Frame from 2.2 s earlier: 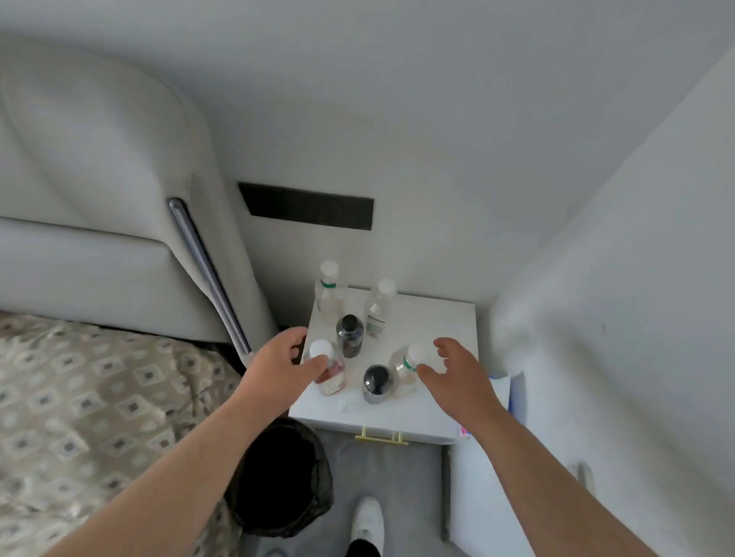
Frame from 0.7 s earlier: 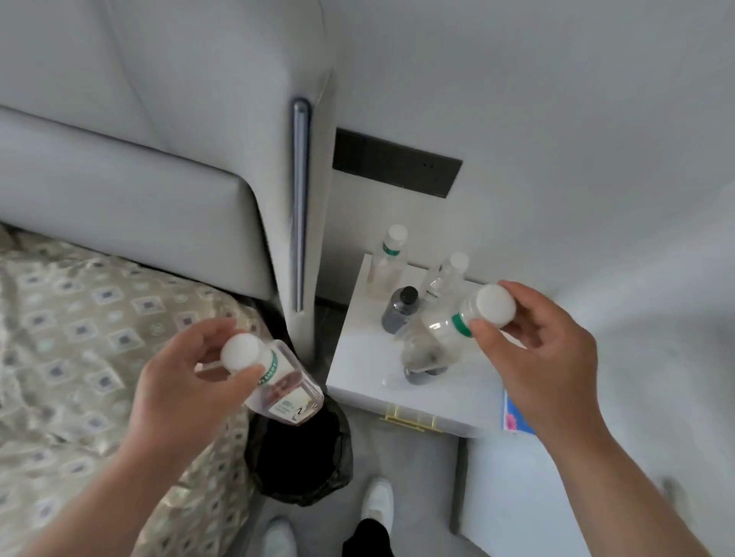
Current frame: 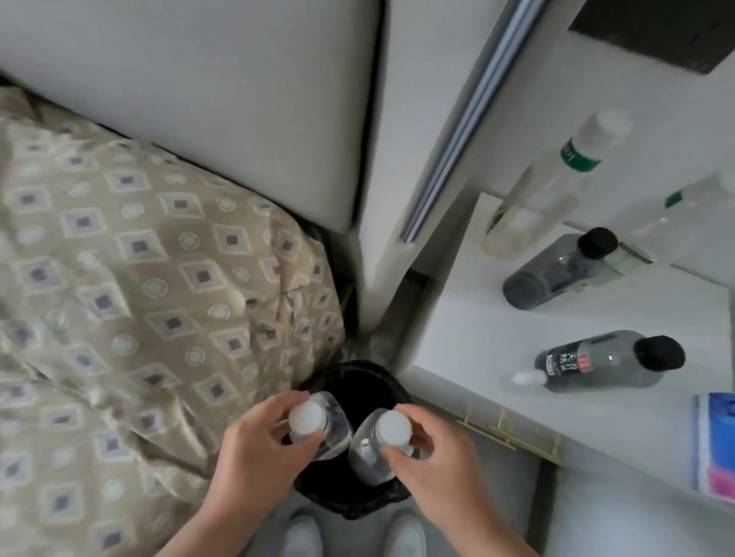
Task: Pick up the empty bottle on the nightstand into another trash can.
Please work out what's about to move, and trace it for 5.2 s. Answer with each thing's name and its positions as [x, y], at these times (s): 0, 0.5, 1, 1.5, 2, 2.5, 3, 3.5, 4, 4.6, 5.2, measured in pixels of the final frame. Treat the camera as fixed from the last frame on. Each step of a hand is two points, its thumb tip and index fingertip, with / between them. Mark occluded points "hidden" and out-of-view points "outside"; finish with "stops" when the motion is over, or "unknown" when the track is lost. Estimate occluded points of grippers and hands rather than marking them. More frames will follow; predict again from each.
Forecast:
clear bottle with white cap and reddish label: [322, 425] [329, 413] [336, 399] [331, 407] stops
clear bottle with white cap and green neck band: [378, 446] [367, 415] [366, 395] [381, 429] stops
dark bottle with black cap and black-red label: [603, 361] [603, 361] [603, 361] [603, 361] [603, 361] [603, 361] [580, 358] [486, 376] [364, 434] [358, 439] hidden
small white and clear spray bottle: [523, 379] [523, 379] [523, 379] [523, 379] [523, 379] [523, 379] [528, 376] [421, 353] [325, 430] hidden hidden
left hand: [320, 443]/[315, 406] [336, 416]/[334, 397] [335, 401]/[336, 381] [335, 400]/[331, 377] [436, 385]/[437, 364] [643, 282]/[650, 252] [547, 382]/[542, 362] [439, 348]/[439, 354] [325, 435]/[327, 429] [335, 437]/[334, 443] [329, 443]/[324, 444]
right hand: [374, 456]/[385, 412] [361, 421]/[360, 409] [357, 404]/[363, 386] [357, 400]/[358, 382] [561, 385]/[555, 360] outside/[728, 304] [656, 357]/[671, 328] [579, 339]/[585, 325] [364, 421]/[369, 407] [362, 436]/[363, 423] [358, 435]/[361, 425]

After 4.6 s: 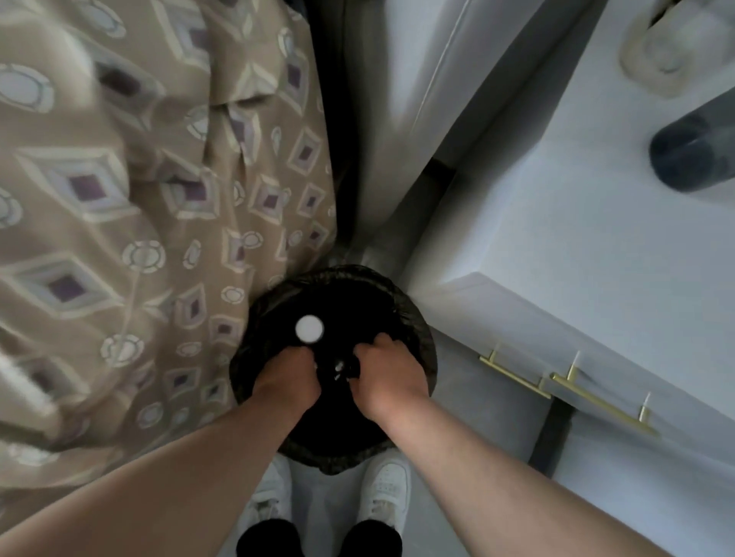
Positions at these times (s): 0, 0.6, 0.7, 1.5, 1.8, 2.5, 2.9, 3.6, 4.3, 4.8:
dark PH8.0 bottle with black cap: [695, 147] [695, 147] [695, 147] [695, 147] [695, 147] [463, 317] [285, 364] [309, 341] [311, 337] hidden
clear bottle with white cap and pale green label: outside outside outside outside outside hidden [482, 436] [358, 369] [339, 361] [334, 360]

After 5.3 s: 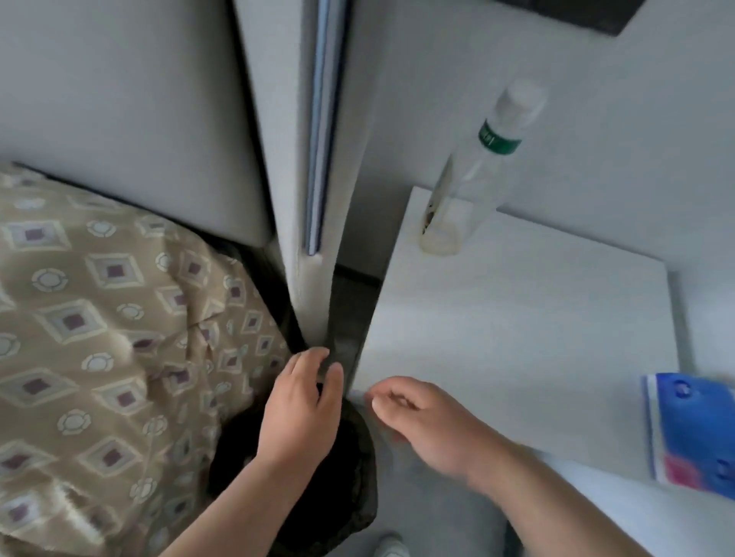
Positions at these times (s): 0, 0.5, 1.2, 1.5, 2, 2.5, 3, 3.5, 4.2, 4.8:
large clear bottle with green band and picture label: [473, 178] [473, 178] [453, 193] [469, 203] [536, 263] [351, 377] [289, 442] [293, 448] [324, 469] [329, 471]
left hand: [334, 357]/[327, 337] [446, 349]/[407, 314] [444, 349]/[408, 312] [442, 348]/[408, 310] [450, 324]/[422, 297] [299, 519]/[277, 424] [282, 535]/[236, 446] [306, 501]/[270, 475] [258, 493]/[238, 469] [233, 476]/[231, 467]
right hand: [371, 390]/[359, 396] [556, 194]/[567, 174] [488, 147]/[504, 129] [535, 140]/[532, 134] [680, 193]/[629, 206] [391, 302]/[393, 303] [280, 385]/[276, 383] [267, 406]/[273, 418] [320, 441]/[313, 429] [349, 419]/[336, 434]

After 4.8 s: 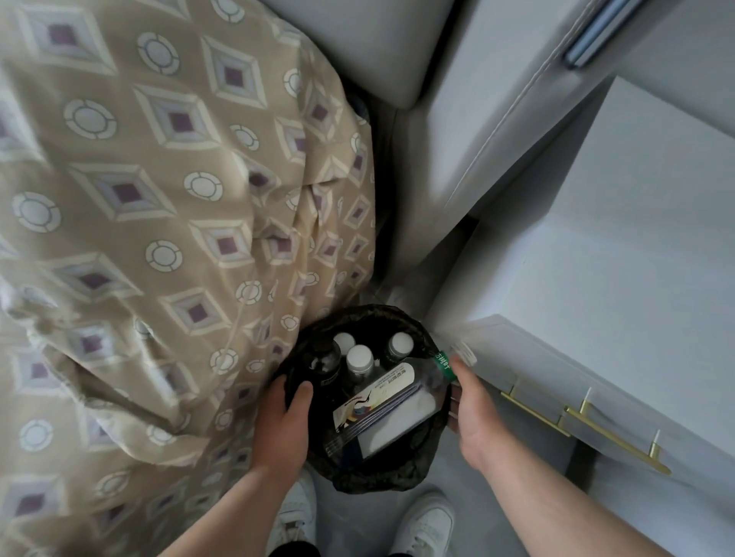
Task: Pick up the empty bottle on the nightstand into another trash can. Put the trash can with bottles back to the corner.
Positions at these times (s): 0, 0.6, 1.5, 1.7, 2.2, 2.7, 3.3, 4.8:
large clear bottle with green band and picture label: [390, 404] [405, 438] hidden hidden hidden hidden hidden hidden
trash can with black liner: [365, 399] [371, 427] hidden hidden hidden hidden hidden hidden
left hand: [309, 378]/[302, 369] [304, 385]/[321, 403] unknown
right hand: [447, 355]/[425, 368] [452, 374]/[438, 389] unknown

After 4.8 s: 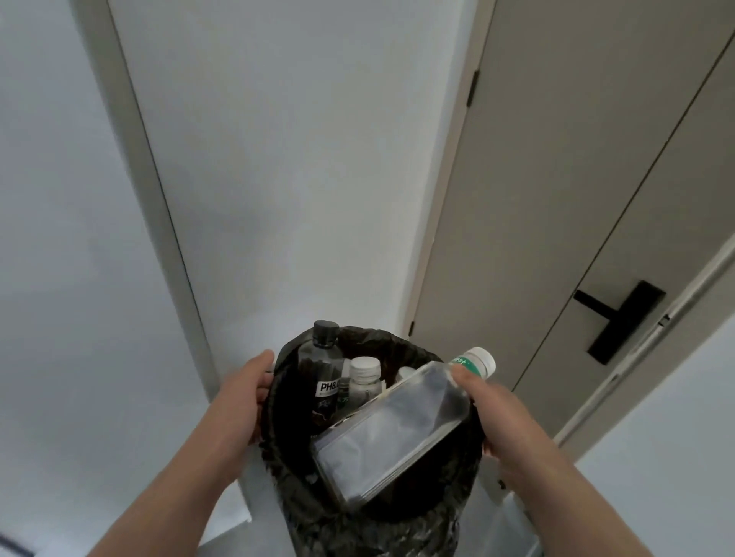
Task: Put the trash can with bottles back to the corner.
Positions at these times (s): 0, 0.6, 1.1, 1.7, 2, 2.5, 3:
large clear bottle with green band and picture label: [394, 433] [427, 320] [379, 274] [380, 278] [374, 303] [354, 352] [339, 366]
trash can with black liner: [372, 439] [418, 323] [370, 271] [376, 280] [368, 304] [348, 353] [333, 368]
left hand: [273, 351]/[298, 388] [342, 278]/[360, 301] [318, 241]/[332, 255] [336, 265]/[342, 274] [337, 297]/[341, 305] [324, 352]/[328, 351] [309, 363]/[309, 373]
right hand: [445, 367]/[441, 388] [455, 270]/[449, 285] [396, 235]/[396, 252] [384, 255]/[388, 266] [373, 281]/[377, 295] [354, 332]/[358, 344] [339, 346]/[342, 358]

